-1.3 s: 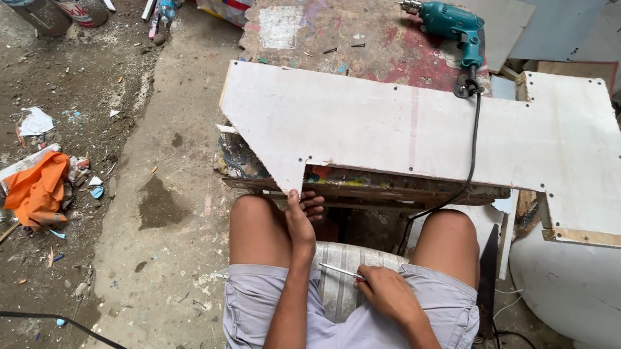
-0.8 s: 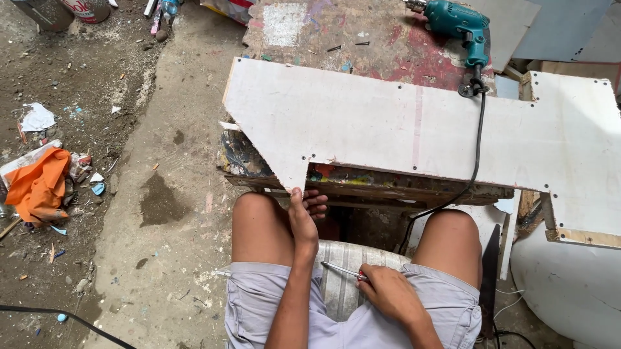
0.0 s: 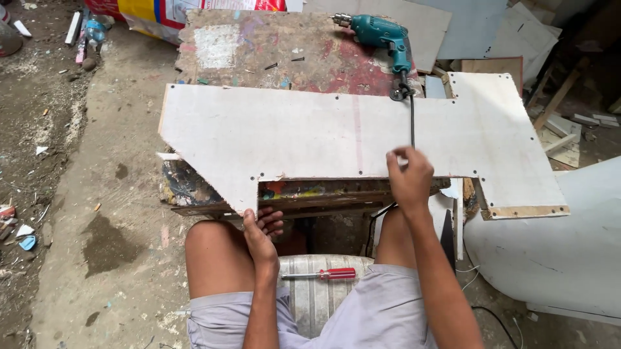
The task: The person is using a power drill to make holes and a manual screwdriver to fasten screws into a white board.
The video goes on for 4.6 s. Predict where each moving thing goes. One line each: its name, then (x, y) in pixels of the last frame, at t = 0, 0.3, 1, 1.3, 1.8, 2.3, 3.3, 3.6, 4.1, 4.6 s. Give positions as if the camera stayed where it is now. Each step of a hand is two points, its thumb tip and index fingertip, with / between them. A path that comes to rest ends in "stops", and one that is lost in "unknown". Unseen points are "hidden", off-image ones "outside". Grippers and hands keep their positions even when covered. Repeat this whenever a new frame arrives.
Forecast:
teal power drill: (380, 33) (380, 33) (380, 33) (380, 33) (380, 33) (380, 33) (383, 42) (464, 62) outside outside
black power cord: (412, 145) (413, 151) (448, 181) (464, 206) (449, 212) (480, 231) (419, 120) (455, 198) outside outside
left hand: (247, 210)/(270, 208) (247, 209)/(273, 206) (245, 205)/(261, 206) (244, 204)/(260, 205) (243, 206)/(261, 205) (243, 208)/(260, 205) (243, 219)/(259, 216) (239, 213)/(259, 212) (249, 212)/(266, 211) (232, 212)/(246, 214)
right hand: (389, 157)/(392, 156) (409, 157)/(420, 153) (442, 200)/(445, 201) (478, 241)/(474, 239) (443, 245)/(451, 244) (509, 272)/(515, 275) (391, 61)/(400, 61) (476, 104)/(481, 110) outside outside

